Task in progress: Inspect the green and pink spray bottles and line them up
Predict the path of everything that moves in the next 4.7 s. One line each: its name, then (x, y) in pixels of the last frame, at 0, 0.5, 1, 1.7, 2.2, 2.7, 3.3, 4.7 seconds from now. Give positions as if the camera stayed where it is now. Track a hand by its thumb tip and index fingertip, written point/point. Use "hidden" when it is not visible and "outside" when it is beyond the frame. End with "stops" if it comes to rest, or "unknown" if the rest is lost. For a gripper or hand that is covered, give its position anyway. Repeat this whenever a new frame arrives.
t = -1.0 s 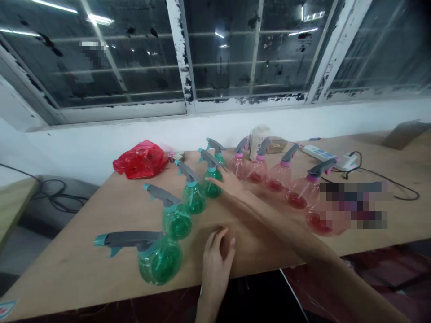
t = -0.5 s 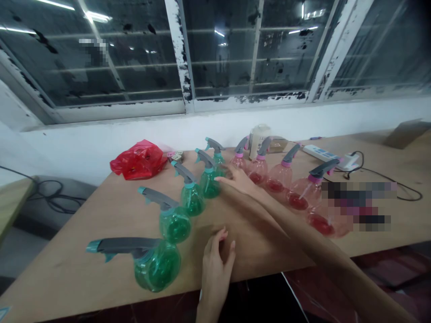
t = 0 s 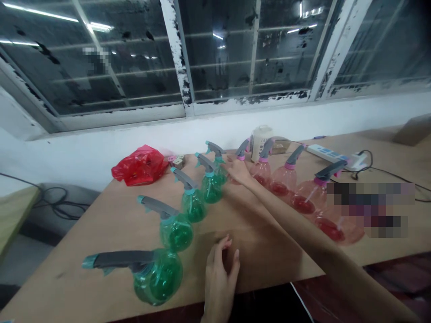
green spray bottle: (219, 162) (215, 157) (263, 110) (267, 222) (297, 251) (315, 273) (322, 296) (318, 293)
left hand: (234, 253)/(229, 241) (234, 254)/(229, 241) (234, 252)/(229, 241) (269, 256)/(242, 220) (298, 297)/(272, 235) (243, 241)/(245, 230) (235, 237)/(229, 229) (238, 238)/(232, 230)
right hand: (220, 163)/(224, 157) (209, 152)/(214, 150) (262, 121)/(258, 120) (261, 220)/(265, 217) (285, 222)/(275, 213) (292, 219)/(281, 207) (292, 225)/(279, 229) (316, 218)/(291, 226)

